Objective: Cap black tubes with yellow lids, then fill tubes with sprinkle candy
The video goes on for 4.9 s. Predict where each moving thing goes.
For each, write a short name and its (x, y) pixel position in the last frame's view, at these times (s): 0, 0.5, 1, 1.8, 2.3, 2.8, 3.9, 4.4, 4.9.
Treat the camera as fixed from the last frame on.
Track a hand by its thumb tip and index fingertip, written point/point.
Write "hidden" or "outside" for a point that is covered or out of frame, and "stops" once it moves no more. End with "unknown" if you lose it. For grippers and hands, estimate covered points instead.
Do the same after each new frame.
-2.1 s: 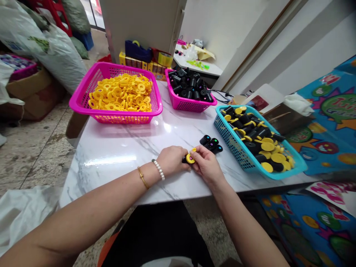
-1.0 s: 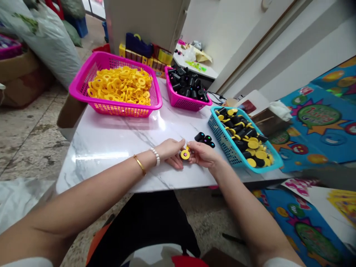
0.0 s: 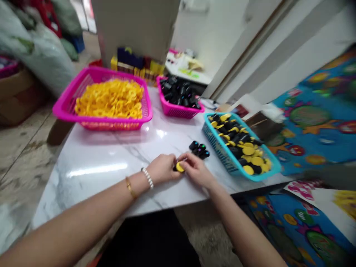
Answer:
yellow lid with tab: (180, 168) (254, 130) hidden hidden hidden hidden hidden hidden hidden
black tube with teal center: (205, 154) (205, 154) (206, 155) (176, 160) hidden hidden (178, 168) (180, 173) (178, 173)
yellow lid with tab: hidden hidden hidden hidden hidden hidden (187, 174) (179, 207) (183, 174)
left hand: (180, 174)/(177, 168) (182, 175)/(180, 165) (183, 177)/(180, 167) (183, 173)/(179, 154) (173, 156)/(174, 154) unknown
right hand: (181, 165)/(179, 164) (246, 131)/(249, 124) (206, 154)/(209, 149) (184, 145)/(174, 139) (123, 100)/(123, 98) (133, 113)/(129, 110) (196, 182)/(194, 179) (182, 208)/(177, 204) (184, 167)/(183, 169)

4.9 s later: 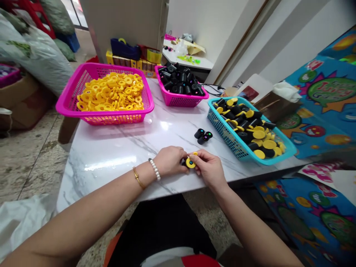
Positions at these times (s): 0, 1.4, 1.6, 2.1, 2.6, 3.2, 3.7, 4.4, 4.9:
yellow lid with tab: (191, 162) (195, 161) (201, 160) (191, 163) (191, 163) (192, 162) (191, 162) (191, 166) (196, 161)
left hand: (189, 171)/(185, 163) (190, 173)/(183, 167) (190, 172)/(185, 164) (190, 170)/(185, 163) (190, 171)/(185, 163) (194, 171)/(187, 164) (191, 170)/(187, 164) (199, 162)/(189, 166) (200, 173)/(193, 160)
right hand: (191, 155)/(190, 158) (192, 158)/(195, 160) (199, 156)/(199, 155) (190, 155)/(193, 158) (190, 154)/(193, 159) (192, 155)/(193, 160) (191, 154)/(195, 159) (192, 155)/(193, 157) (198, 155)/(200, 154)

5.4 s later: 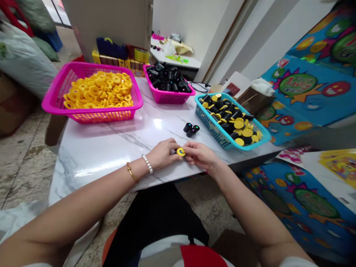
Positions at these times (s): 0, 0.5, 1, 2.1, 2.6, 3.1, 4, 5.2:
black tube with teal center: (176, 151) (176, 154) (183, 149) hidden hidden hidden hidden hidden
yellow lid with tab: (181, 152) (182, 152) (188, 150) hidden hidden hidden hidden hidden
black tube with teal center: (187, 128) (187, 128) (187, 128) (187, 128) (187, 128) (187, 128) (172, 130) (174, 160)
yellow lid with tab: hidden hidden hidden hidden hidden hidden (205, 161) (179, 163)
left hand: (183, 157)/(183, 154) (184, 160)/(179, 156) (184, 161)/(182, 144) (181, 153)/(182, 146) (177, 151)/(178, 148) (175, 145)/(178, 143) (175, 135)/(176, 129) (177, 165)/(172, 160)
right hand: (183, 148)/(186, 149) (181, 153)/(181, 151) (190, 146)/(190, 143) (227, 117)/(224, 115) (110, 99)/(111, 102) (116, 96)/(116, 84) (206, 161)/(202, 157) (181, 158)/(181, 160)

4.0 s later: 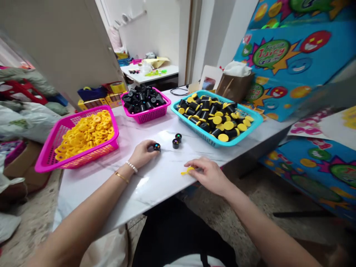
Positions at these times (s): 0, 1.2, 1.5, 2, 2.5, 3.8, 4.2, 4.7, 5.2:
black tube with teal center: (155, 148) (154, 179) (153, 181) (150, 180) (150, 184) hidden hidden hidden hidden
yellow lid with tab: (190, 171) (159, 183) (157, 180) (158, 179) (156, 182) hidden hidden hidden hidden
yellow lid with tab: hidden hidden hidden hidden hidden hidden hidden (126, 127) (189, 148)
yellow lid with tab: hidden hidden hidden hidden hidden hidden hidden (128, 133) (187, 153)
left hand: (158, 152)/(158, 146) (161, 184)/(156, 180) (163, 185)/(155, 182) (157, 175)/(157, 182) (161, 185)/(159, 180) (147, 171)/(147, 168) (143, 170)/(146, 168) (143, 167)/(144, 168) (178, 149)/(171, 141)
right hand: (191, 170)/(186, 167) (160, 178)/(162, 178) (154, 171)/(160, 172) (157, 173)/(161, 173) (152, 178)/(159, 175) (104, 128)/(109, 128) (102, 136)/(101, 133) (135, 131)/(128, 124) (190, 151)/(190, 147)

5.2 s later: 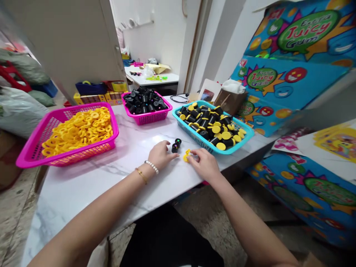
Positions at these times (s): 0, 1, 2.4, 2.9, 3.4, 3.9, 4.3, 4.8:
black tube with pink center: (175, 148) (152, 171) (149, 172) (149, 175) (144, 176) (148, 175) (146, 175) (148, 180)
yellow lid with tab: (189, 153) (187, 153) (160, 197) (151, 173) (149, 172) (151, 173) (148, 173) (152, 176)
left hand: (177, 153)/(170, 145) (155, 176)/(154, 170) (150, 177)/(150, 170) (153, 179)/(153, 174) (152, 174)/(150, 180) (157, 180)/(153, 172) (153, 178)/(155, 174) (155, 180)/(154, 178)
right hand: (189, 156)/(189, 152) (181, 153)/(182, 152) (165, 205)/(156, 195) (150, 170)/(151, 168) (146, 171)/(151, 171) (149, 170)/(155, 167) (153, 171)/(154, 166) (148, 179)/(150, 170)

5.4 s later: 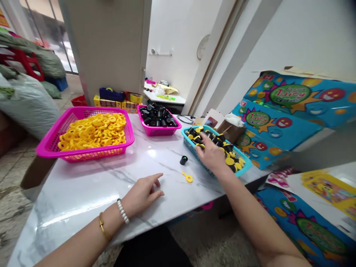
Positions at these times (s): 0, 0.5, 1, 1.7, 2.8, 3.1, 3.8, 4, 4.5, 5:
black tube with green center: (184, 160) (159, 178) (158, 181) (157, 182) stops
yellow lid with tab: (189, 178) (189, 178) (189, 188) (184, 189) (157, 184) (158, 183) stops
left hand: (162, 191)/(165, 175) (156, 185)/(157, 170) (154, 186)/(160, 179) (157, 189)/(159, 181) (157, 189)/(157, 190) (157, 191)/(156, 190) (157, 191)/(157, 188) (156, 190)/(156, 189) (159, 178)/(156, 190) (161, 191)/(163, 186)
right hand: (196, 146)/(199, 135) (161, 183)/(153, 163) (186, 182)/(185, 181) (185, 189)/(187, 190) (155, 177)/(161, 179) (158, 176)/(163, 179) (157, 177)/(163, 180) (157, 176)/(163, 180) (158, 178)/(162, 180) (162, 176)/(164, 181)

